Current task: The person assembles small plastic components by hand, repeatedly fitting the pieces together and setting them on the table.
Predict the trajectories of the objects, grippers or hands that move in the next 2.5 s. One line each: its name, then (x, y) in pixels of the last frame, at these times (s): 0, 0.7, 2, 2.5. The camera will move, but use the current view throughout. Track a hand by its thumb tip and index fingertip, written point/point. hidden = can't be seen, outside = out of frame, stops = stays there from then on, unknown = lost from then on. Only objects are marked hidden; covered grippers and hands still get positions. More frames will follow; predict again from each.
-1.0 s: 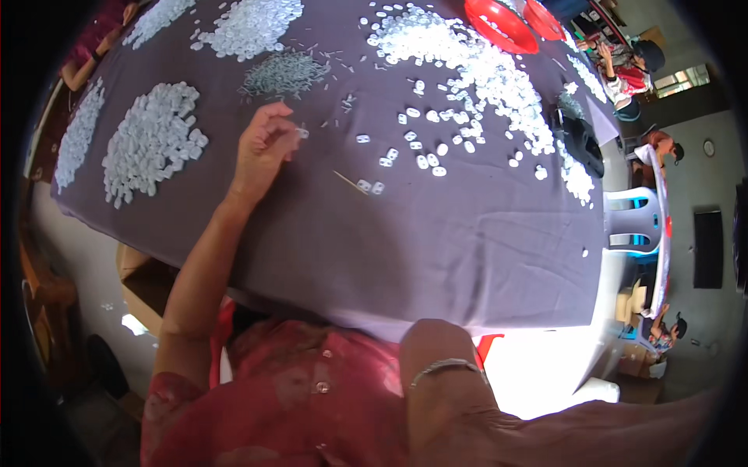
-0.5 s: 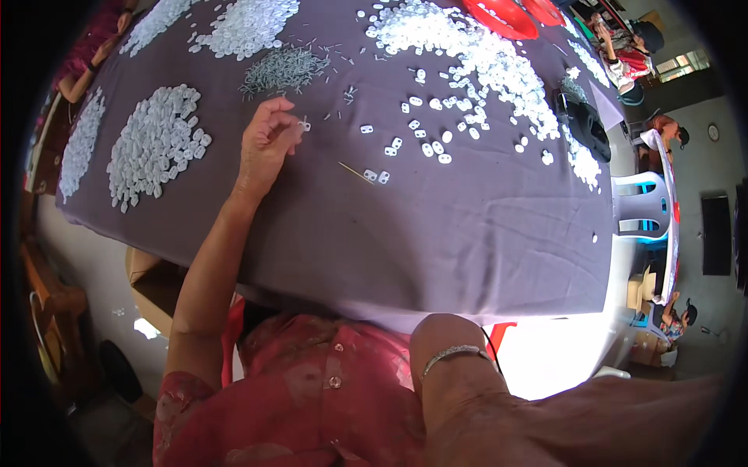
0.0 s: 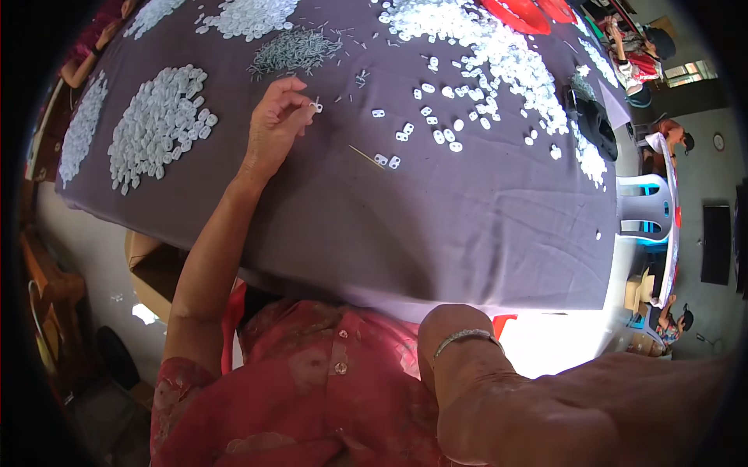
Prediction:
small white plastic piece with metal pin: (317, 107) (323, 110) (335, 116) (339, 114)
small white oval plastic piece: hidden hidden (371, 94) (347, 99)
left hand: (309, 110)/(303, 89) (318, 109)/(313, 88) (332, 116)/(325, 94) (332, 115)/(325, 93)
right hand: outside (668, 314)/(626, 341) (380, 99)/(380, 88) (352, 97)/(350, 92)

